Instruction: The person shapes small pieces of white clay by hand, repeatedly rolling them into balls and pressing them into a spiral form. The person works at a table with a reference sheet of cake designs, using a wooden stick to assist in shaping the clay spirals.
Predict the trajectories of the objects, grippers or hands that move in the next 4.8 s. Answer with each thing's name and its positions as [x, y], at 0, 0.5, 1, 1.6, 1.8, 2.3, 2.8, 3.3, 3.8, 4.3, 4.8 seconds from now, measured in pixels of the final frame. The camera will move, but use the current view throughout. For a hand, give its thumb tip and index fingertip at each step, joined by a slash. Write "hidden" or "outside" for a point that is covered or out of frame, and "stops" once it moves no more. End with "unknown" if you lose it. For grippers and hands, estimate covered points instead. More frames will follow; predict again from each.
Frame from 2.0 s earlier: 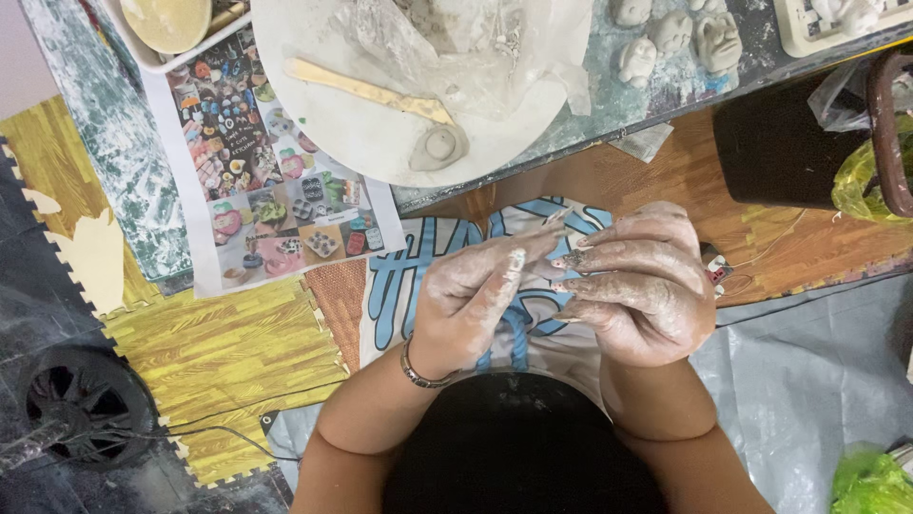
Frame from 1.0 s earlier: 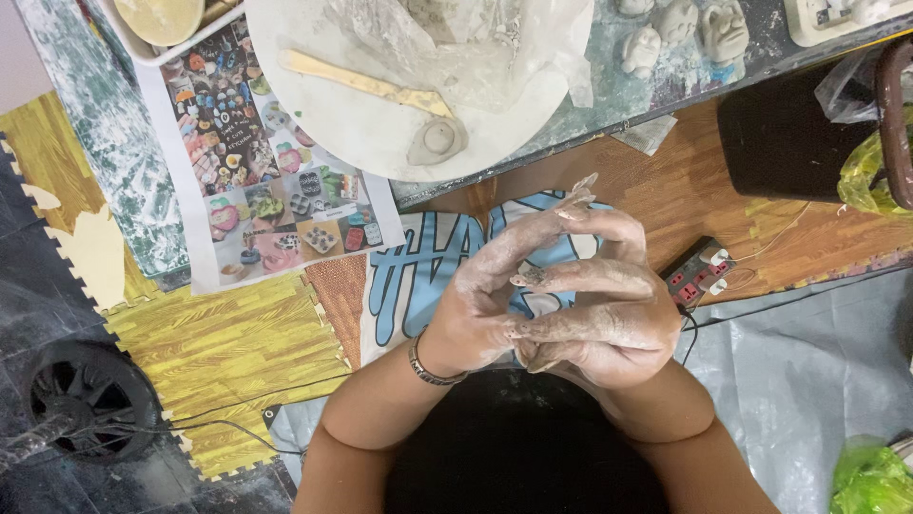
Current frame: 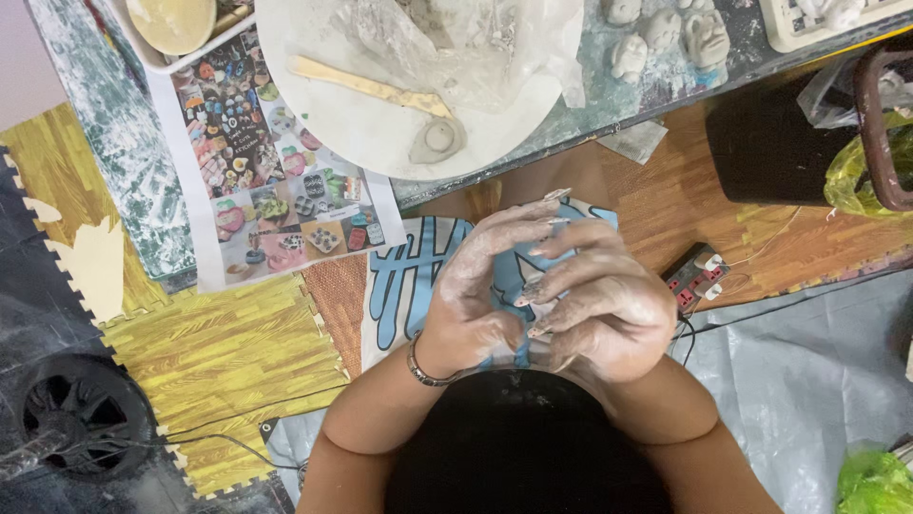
tiny ball of gray clay: hidden hidden hidden hidden hidden hidden hidden [453, 258] [448, 274] [449, 285] [453, 275]
left hand: [519, 337]/[542, 235] [478, 303]/[531, 237] [475, 282]/[534, 244] [470, 274]/[532, 250] [479, 274]/[539, 256] [479, 272]/[537, 255] [381, 216]/[476, 145] [345, 237]/[413, 136] [326, 252]/[388, 141] [316, 257]/[384, 141] [315, 250]/[388, 135]
right hand: [548, 366]/[550, 326] [539, 376]/[554, 322] [571, 345]/[579, 310] [529, 330]/[550, 291] [533, 324]/[559, 287] [534, 297]/[557, 287] [500, 299]/[500, 290] [479, 351]/[518, 317] [489, 379]/[518, 330] [505, 390]/[511, 326] [503, 386]/[529, 318]

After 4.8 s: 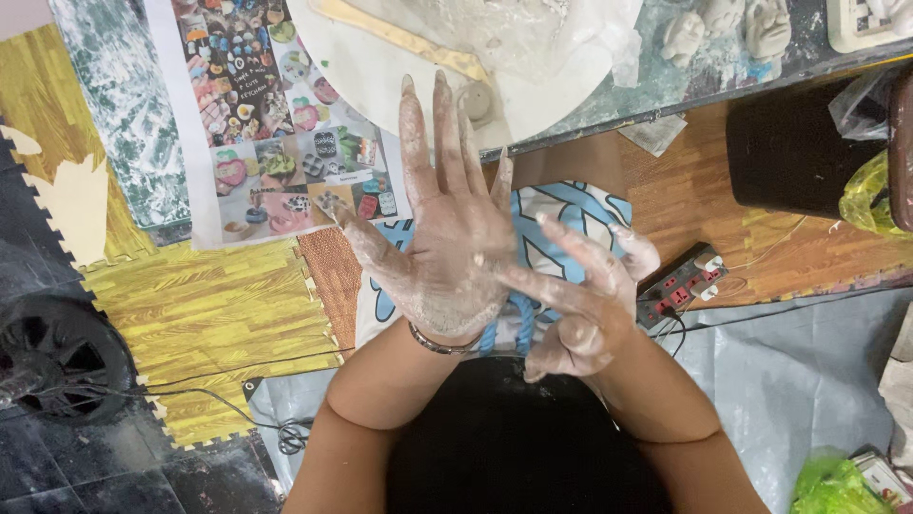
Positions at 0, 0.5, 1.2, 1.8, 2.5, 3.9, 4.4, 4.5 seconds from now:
tiny ball of gray clay: [478, 260] [474, 256] [467, 281] [507, 230] [500, 119] [488, 123] stops
left hand: [326, 222]/[411, 99] [341, 226]/[414, 106] [341, 223]/[419, 107] [346, 214]/[418, 101] [491, 179]/[453, 124] [487, 170]/[466, 130] stops
right hand: [520, 380]/[567, 315] [518, 376]/[566, 322] [523, 399]/[502, 315] [628, 320]/[670, 192] [504, 215]/[522, 130] [528, 184]/[574, 92] [509, 136]/[559, 68] [511, 137]/[565, 70]

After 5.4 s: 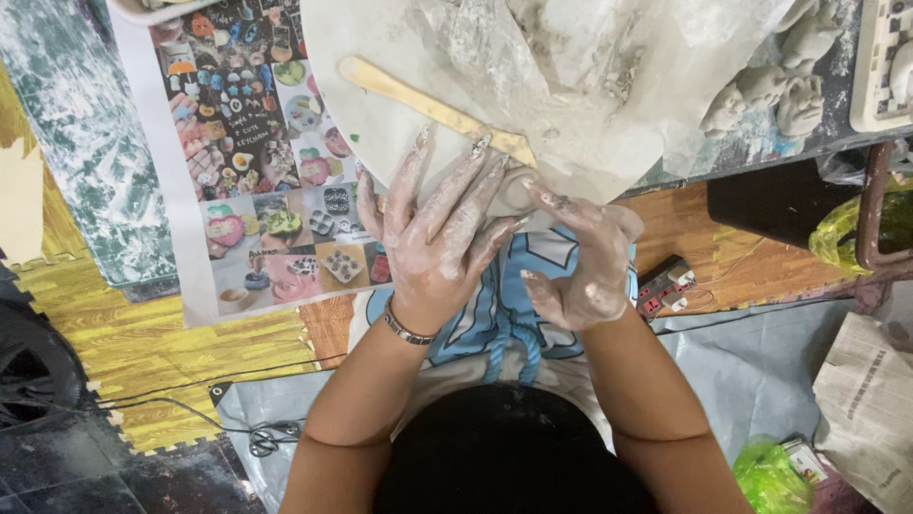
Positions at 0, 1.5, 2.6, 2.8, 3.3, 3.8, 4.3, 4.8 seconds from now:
left hand: [513, 220]/[495, 172] [513, 280]/[494, 257] [511, 222]/[492, 170] [510, 220]/[492, 170] [506, 220]/[493, 169] [508, 220]/[497, 167] [505, 222]/[493, 168] [500, 227]/[493, 176]
right hand: [523, 264]/[583, 280] [575, 312]/[643, 257] [524, 274]/[589, 190] [531, 270]/[563, 173] [524, 271]/[595, 196] [531, 290]/[613, 202] [545, 291]/[639, 200] [545, 303]/[630, 205]

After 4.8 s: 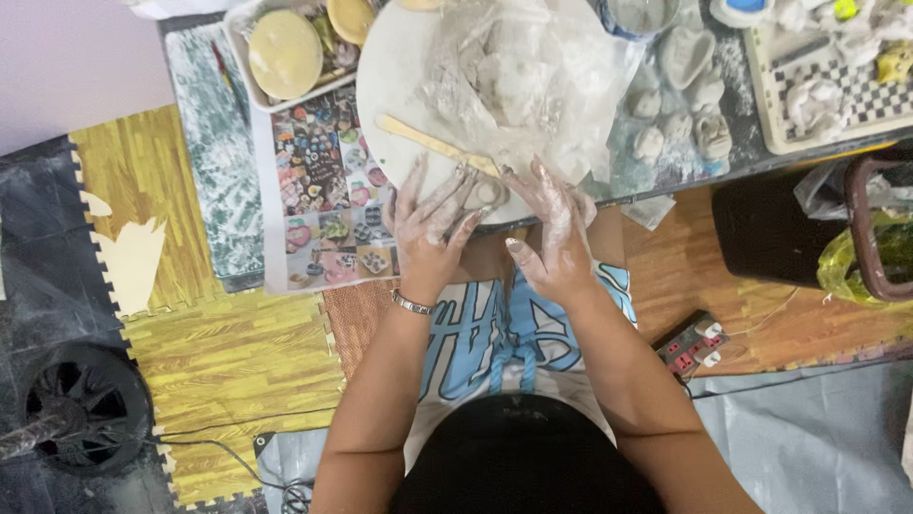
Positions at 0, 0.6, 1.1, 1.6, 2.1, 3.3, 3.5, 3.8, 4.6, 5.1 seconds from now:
clear plastic bag of clay: [521, 86] [521, 86] [521, 86] [521, 86] [521, 86] [521, 86] [521, 86] [502, 75] stops
left hand: [480, 213]/[470, 179] [487, 276]/[471, 244] [496, 271]/[479, 240] [493, 267]/[478, 235] [496, 268]/[481, 236] [469, 235]/[443, 198] [463, 238]/[442, 198] [456, 228]/[441, 188] [437, 217]/[434, 183] [433, 209]/[432, 181]
right hand: [508, 247]/[545, 174] [505, 295]/[511, 220] [506, 308]/[543, 239] [510, 298]/[547, 231] [519, 291]/[555, 230] [574, 172]/[583, 153] [571, 134]/[576, 115] [540, 109]/[547, 100] [538, 123]/[546, 103] [557, 108]/[575, 107]

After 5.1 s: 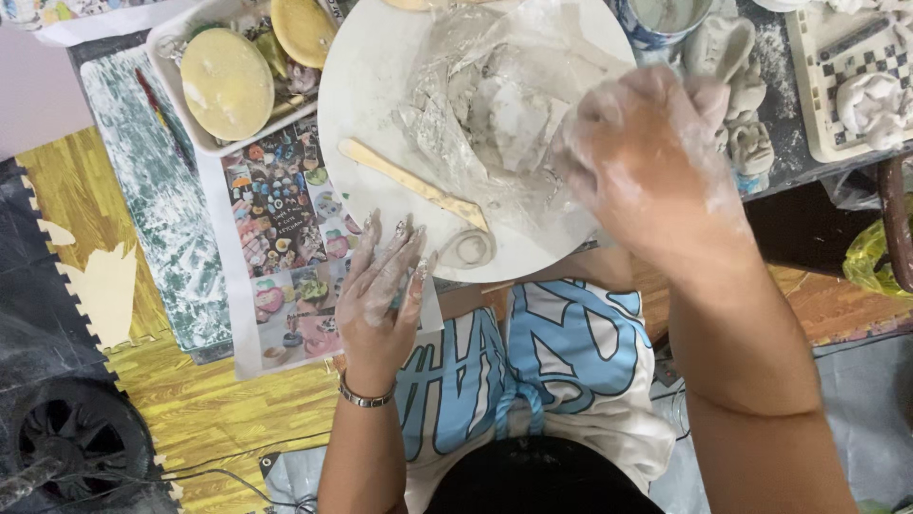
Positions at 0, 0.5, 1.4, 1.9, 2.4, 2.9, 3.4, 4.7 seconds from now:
small pinch of gray clay: hidden hidden [524, 133] [413, 186] [415, 184] [403, 183] [413, 184] [422, 188]
left hand: [419, 269]/[416, 236] [421, 271]/[413, 236] [484, 164]/[478, 141] [395, 196]/[405, 183] [397, 196]/[404, 183] [385, 196]/[397, 181] [404, 193]/[407, 179] [415, 200]/[422, 185]
right hand: [577, 143]/[602, 145] [564, 193]/[576, 175] [560, 153]/[577, 134] [528, 154]/[531, 135] [507, 155]/[517, 126] [536, 102]/[549, 95] [540, 142]/[541, 117] [522, 165]/[519, 135]

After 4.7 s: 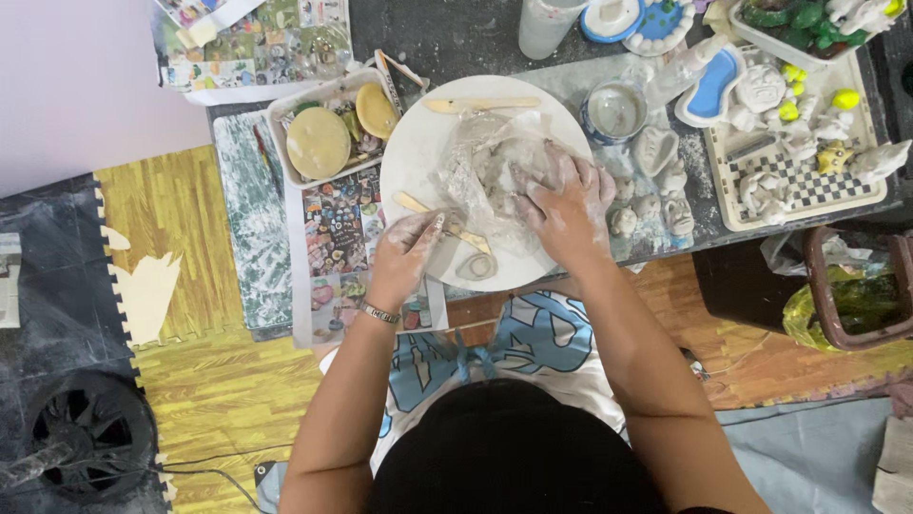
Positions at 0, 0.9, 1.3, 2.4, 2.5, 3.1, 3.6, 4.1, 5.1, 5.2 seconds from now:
right hand: [521, 207]/[520, 185] [529, 184]/[540, 176] [529, 184]/[542, 173] [533, 188]/[535, 183] [539, 190]/[538, 183] [536, 187]/[538, 179] [537, 182]/[535, 168] [529, 188]/[538, 169] [554, 205]/[561, 197] [553, 219]/[564, 214]

